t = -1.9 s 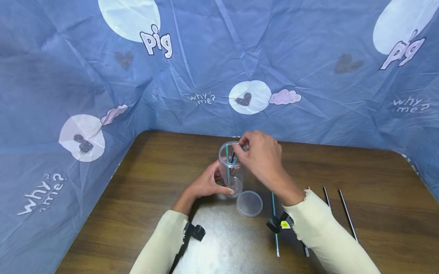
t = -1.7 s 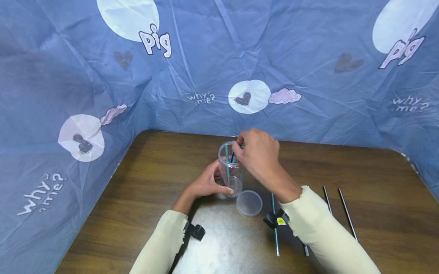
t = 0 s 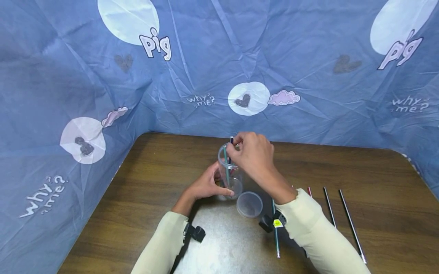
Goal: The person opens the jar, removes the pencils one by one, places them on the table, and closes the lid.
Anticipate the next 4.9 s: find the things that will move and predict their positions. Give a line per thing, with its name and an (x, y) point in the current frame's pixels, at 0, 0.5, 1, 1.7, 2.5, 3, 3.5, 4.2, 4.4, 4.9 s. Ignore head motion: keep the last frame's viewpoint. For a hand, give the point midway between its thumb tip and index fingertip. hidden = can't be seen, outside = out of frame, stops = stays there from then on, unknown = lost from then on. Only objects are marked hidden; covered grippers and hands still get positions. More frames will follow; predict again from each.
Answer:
dark blue pencil: (229, 159) (230, 152) (235, 149) (258, 140) (303, 152) (334, 167) (363, 192) (374, 220) (372, 224) (372, 225)
right hand: (228, 145) (227, 137) (233, 133) (262, 130) (302, 127) (332, 138) (358, 158) (354, 184) (352, 190) (350, 193)

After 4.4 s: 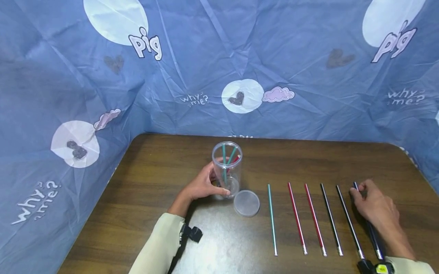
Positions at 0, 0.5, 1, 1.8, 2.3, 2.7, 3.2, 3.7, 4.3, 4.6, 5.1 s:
right hand: (348, 186) (347, 188) (346, 188) (342, 181) (301, 167) (266, 163) (227, 151) (221, 154) (220, 147) (220, 148) (220, 153)

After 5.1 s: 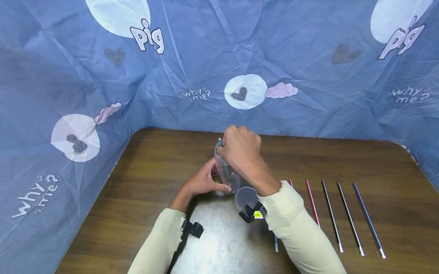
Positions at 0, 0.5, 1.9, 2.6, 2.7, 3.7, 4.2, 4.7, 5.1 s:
green pencil: (224, 158) (223, 151) (233, 138) (250, 131) (252, 130) (293, 116) (319, 123) (339, 147) (364, 157)
right hand: (222, 149) (220, 142) (231, 119) (256, 108) (258, 108) (301, 95) (326, 100) (343, 122) (368, 132)

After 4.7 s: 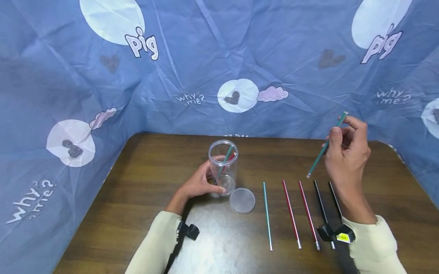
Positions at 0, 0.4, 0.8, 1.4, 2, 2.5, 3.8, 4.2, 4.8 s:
green pencil: (326, 146) (350, 156) (374, 168) (380, 198) (380, 216) (378, 216) (375, 220) stops
right hand: (329, 123) (353, 132) (379, 144) (373, 169) (362, 186) (360, 187) (358, 188) (361, 183) (313, 173)

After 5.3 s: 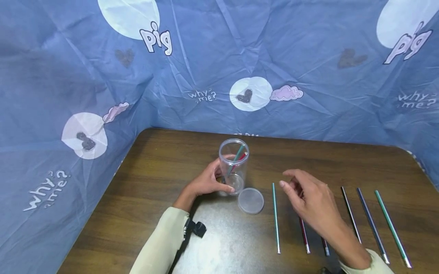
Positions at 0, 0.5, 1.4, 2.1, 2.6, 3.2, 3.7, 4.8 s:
green pencil: (237, 158) (237, 158) (236, 159) (236, 160) (236, 159) (238, 153) (241, 153) (248, 145)
right hand: (277, 177) (252, 163) (239, 145) (245, 147) (241, 146) (240, 137) (238, 144) (248, 125)

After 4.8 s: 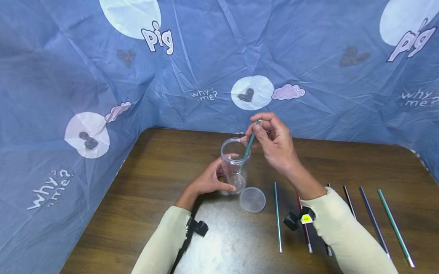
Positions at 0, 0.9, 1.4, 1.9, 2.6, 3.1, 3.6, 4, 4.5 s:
green pencil: (250, 145) (263, 132) (301, 113) (341, 143) (385, 191) (410, 206) (424, 222) (420, 233) (416, 234)
right hand: (249, 124) (271, 107) (311, 88) (341, 113) (386, 155) (407, 167) (413, 179) (398, 189) (389, 195)

